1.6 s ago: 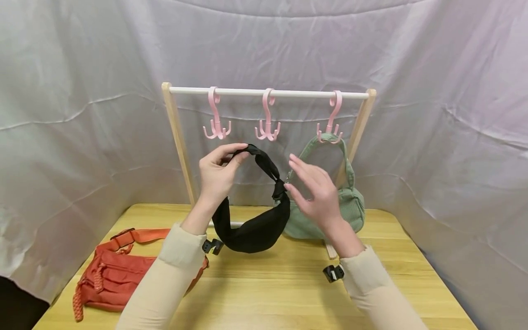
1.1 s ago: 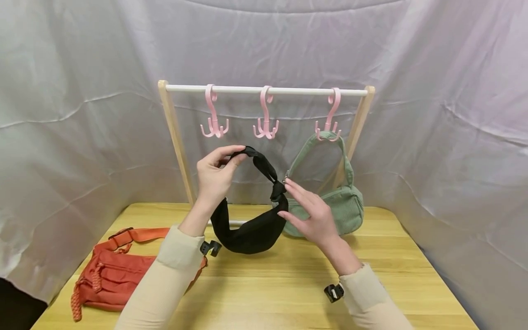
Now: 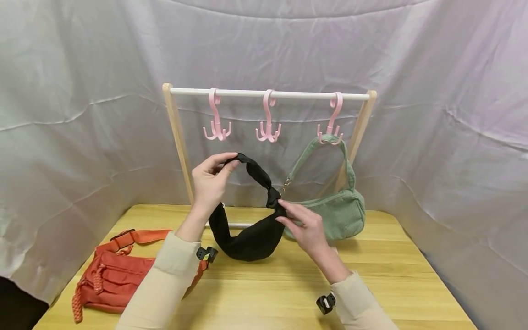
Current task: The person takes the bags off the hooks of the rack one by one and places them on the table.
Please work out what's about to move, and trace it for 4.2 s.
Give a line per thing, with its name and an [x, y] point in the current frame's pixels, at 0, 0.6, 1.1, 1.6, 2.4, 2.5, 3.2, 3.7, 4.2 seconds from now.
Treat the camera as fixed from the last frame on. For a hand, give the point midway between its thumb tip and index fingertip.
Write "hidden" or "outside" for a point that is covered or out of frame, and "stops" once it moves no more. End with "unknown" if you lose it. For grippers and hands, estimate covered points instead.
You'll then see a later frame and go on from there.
black crescent bag: [252, 241] [257, 253] [264, 257] [267, 259] [270, 260] [271, 260] [272, 258] [268, 260] [262, 268]
left hand: [239, 158] [234, 162] [236, 173] [238, 192] [228, 207] [226, 209] [219, 215] [215, 219] [214, 224]
right hand: [280, 211] [286, 213] [299, 212] [305, 210] [315, 207] [317, 208] [325, 208] [325, 216] [321, 229]

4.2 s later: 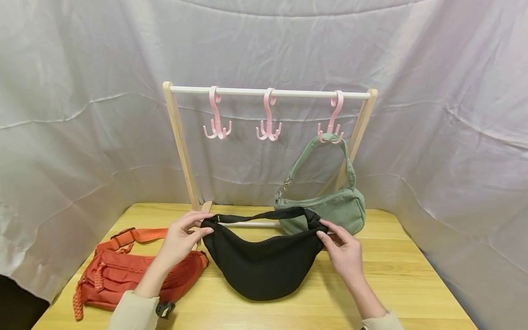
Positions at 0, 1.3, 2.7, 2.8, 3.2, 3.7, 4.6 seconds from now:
black crescent bag: [262, 267] [259, 285] stops
left hand: [214, 222] [218, 241] [227, 234] [230, 230] [257, 211] [289, 173] [327, 113]
right hand: [321, 228] [309, 251] [322, 230] [328, 224] [354, 203] [364, 179] [351, 150]

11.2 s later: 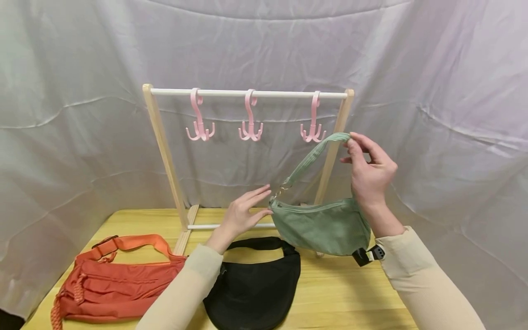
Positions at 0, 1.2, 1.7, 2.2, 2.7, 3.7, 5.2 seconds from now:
green shoulder bag: [323, 227] [304, 237] [292, 236] [290, 231] [291, 232] [303, 238] [371, 272]
left hand: [273, 203] [270, 203] [267, 198] [263, 194] [265, 195] [275, 201] [334, 239]
right hand: [351, 137] [350, 165] [337, 187] [344, 198] [338, 198] [344, 212] [398, 233]

